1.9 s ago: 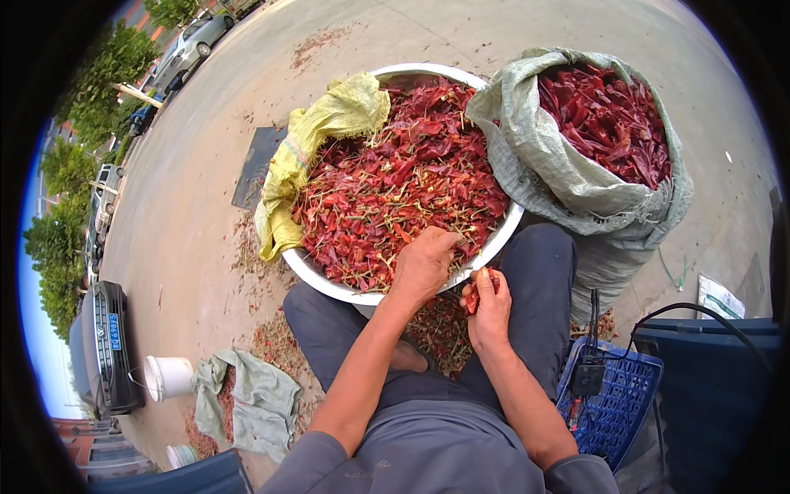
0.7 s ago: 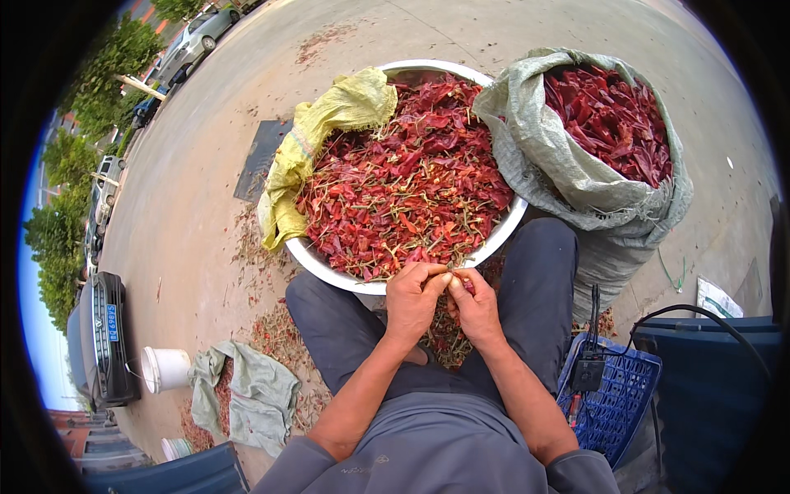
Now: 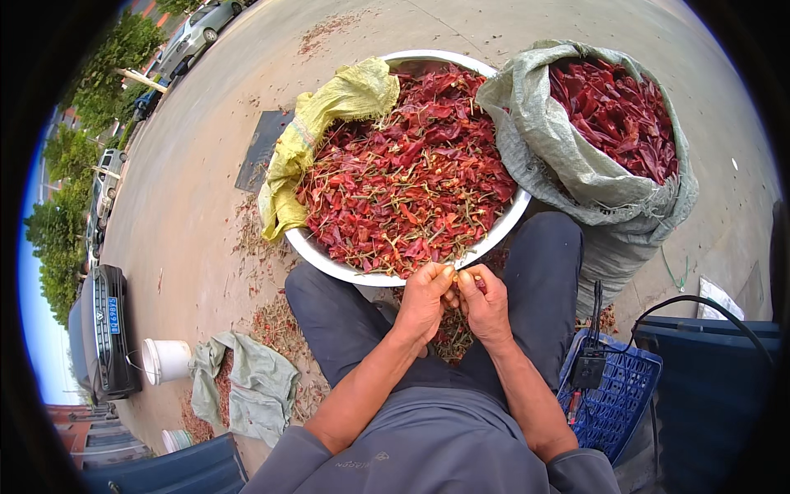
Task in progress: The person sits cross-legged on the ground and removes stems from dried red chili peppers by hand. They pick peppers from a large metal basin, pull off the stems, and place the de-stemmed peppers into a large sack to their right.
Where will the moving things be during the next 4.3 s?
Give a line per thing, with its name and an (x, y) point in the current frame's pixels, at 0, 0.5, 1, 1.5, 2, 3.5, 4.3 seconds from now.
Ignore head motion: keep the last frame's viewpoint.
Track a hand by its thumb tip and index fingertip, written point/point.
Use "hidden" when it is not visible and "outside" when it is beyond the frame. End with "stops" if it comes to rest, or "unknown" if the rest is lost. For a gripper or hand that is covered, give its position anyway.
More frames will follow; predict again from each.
handful of dried red chili peppers: (459, 289) (454, 295) (456, 304) (426, 379) hidden hidden hidden
left hand: (450, 266)/(456, 274) (442, 276)/(446, 282) (437, 274)/(439, 288) (401, 253)/(408, 269) (443, 320)/(441, 319) (424, 197)/(419, 179) (407, 207)/(407, 205)
right hand: (461, 274)/(456, 279) (454, 279)/(448, 286) (441, 298)/(452, 295) (412, 368)/(423, 364) (645, 93)/(657, 83) (437, 181)/(437, 176) (444, 210)/(446, 198)

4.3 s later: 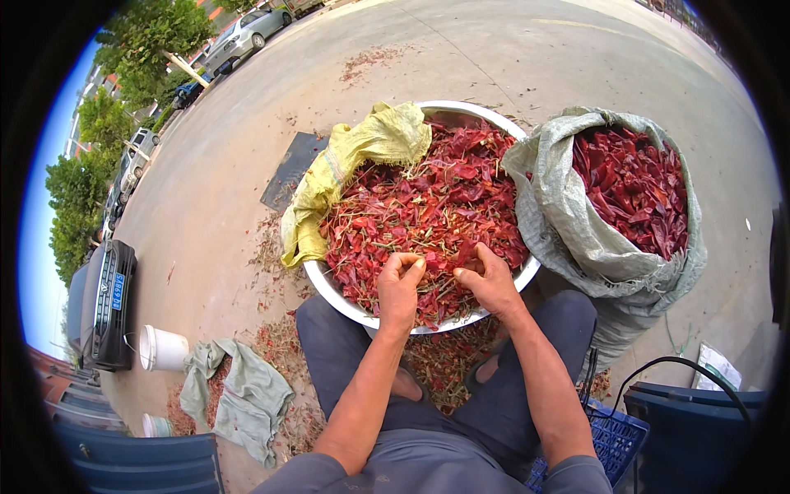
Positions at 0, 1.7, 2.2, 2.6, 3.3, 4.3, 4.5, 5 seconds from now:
handful of dried red chili peppers: hidden (448, 345) (460, 332) (446, 344) (431, 384) (448, 355) stops
left hand: (422, 262)/(423, 259) (408, 314)/(402, 311) (432, 348)/(435, 335) (436, 342)/(441, 336) (391, 262)/(389, 256) (436, 349)/(435, 342) (435, 349)/(434, 342) (433, 347)/(435, 334)
right hand: (457, 269)/(460, 257) (433, 343)/(429, 346) (446, 331)/(443, 324) (442, 347)/(434, 331) (413, 376)/(425, 388) (445, 334)/(440, 337) stops

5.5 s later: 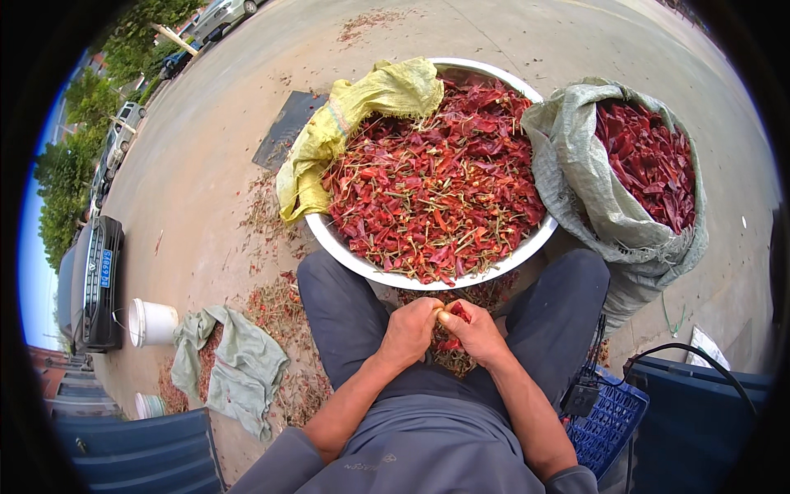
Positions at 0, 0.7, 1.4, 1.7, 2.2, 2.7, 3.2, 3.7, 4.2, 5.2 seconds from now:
handful of dried red chili peppers: (454, 325) (440, 373) (452, 337) (454, 297) (459, 312) (464, 316) (452, 317) (448, 358) (441, 361) (453, 337)
left hand: (438, 309)/(439, 303) (434, 315)/(428, 314) (398, 234)/(401, 232) (412, 261)/(415, 257) (433, 292)/(437, 286) (447, 312)/(451, 298) (435, 300)/(437, 296) (436, 323)/(433, 315) (417, 236)/(417, 232) (415, 204)/(414, 194)
right hand: (442, 312)/(444, 321) (415, 372)/(423, 377) (438, 329)/(435, 328) (433, 298)/(444, 278) (446, 302)/(441, 300) (460, 292)/(456, 295) (440, 310)/(445, 313) (436, 346)/(434, 355) (426, 348)/(427, 361) (443, 320)/(445, 335)

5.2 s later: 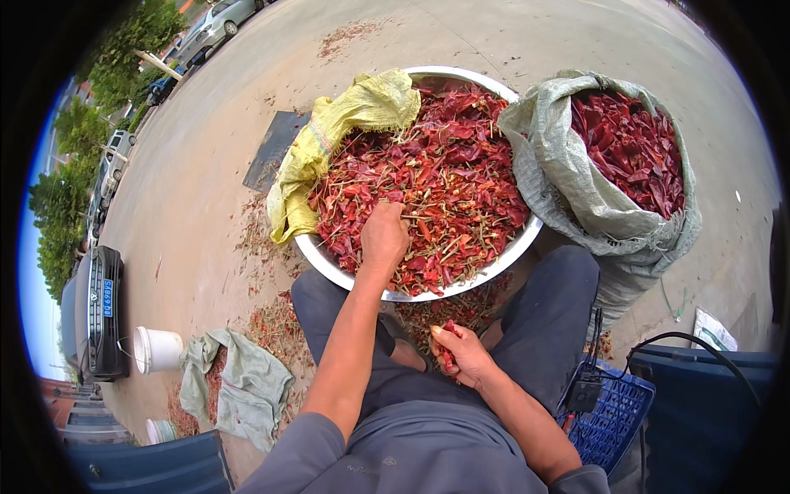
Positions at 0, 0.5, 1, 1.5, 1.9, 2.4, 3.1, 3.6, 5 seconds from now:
handful of dried red chili peppers: (447, 345) (445, 377) (460, 323) (459, 340) (458, 334) (469, 323) (458, 334) (473, 322) (454, 342)
left hand: (400, 218)/(399, 207) (378, 230)/(377, 221) (438, 313)/(446, 306) (397, 199)/(394, 181) (392, 208)/(390, 207) (444, 305)/(445, 301) (369, 200)/(362, 190) (428, 288)/(431, 279) (374, 222)/(371, 210)
right hand: (436, 329)/(439, 343) (426, 385)/(436, 382) (447, 317)/(448, 316) (451, 328)/(443, 324) (445, 325)/(445, 331) (458, 310)/(453, 316) (451, 324)/(449, 318) (462, 306)/(456, 308) (438, 329)/(439, 338)

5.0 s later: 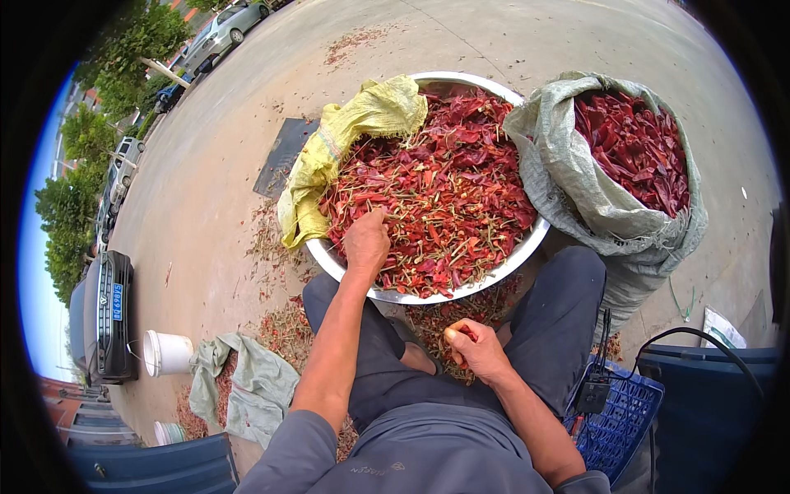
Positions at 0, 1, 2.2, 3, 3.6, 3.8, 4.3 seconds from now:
small bunch of dried red chili peppers: hidden hidden (424, 284) (448, 315) (460, 303) (447, 287) (418, 199)
left hand: (383, 226)/(380, 214) (370, 207)/(366, 193) (417, 288)/(421, 285) (445, 308)/(450, 299) (445, 298)/(448, 288) (437, 282)/(437, 268) (405, 203)/(407, 198)
right hand: (447, 331)/(448, 340) (463, 317)/(460, 328) (646, 128)/(679, 145) (456, 317)/(454, 319) (452, 311)/(457, 293) (437, 301)/(442, 264) (414, 213)/(416, 198)

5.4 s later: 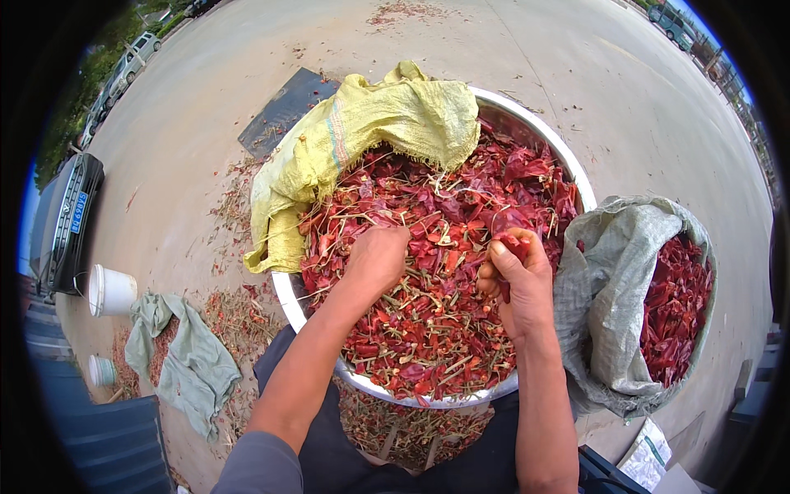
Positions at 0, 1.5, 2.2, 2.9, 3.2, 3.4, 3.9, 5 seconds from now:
small bunch of dried red chili peppers: (510, 251) hidden (445, 263) (449, 286) (460, 297) (510, 276) (526, 264) (474, 286)
left hand: (403, 246)/(399, 242) (377, 227)/(373, 216) (432, 248)/(438, 231) (431, 245)/(428, 254) (292, 149)/(291, 147) (358, 163)/(369, 139) (436, 254)/(429, 230) (462, 270)/(468, 259)
right hand: (500, 244)/(501, 236) (439, 242)/(443, 241) (434, 282)/(455, 269) (429, 301)/(450, 302) (442, 299)/(458, 307) (505, 256)/(491, 274) (513, 251)/(505, 248) (451, 289)/(476, 265)

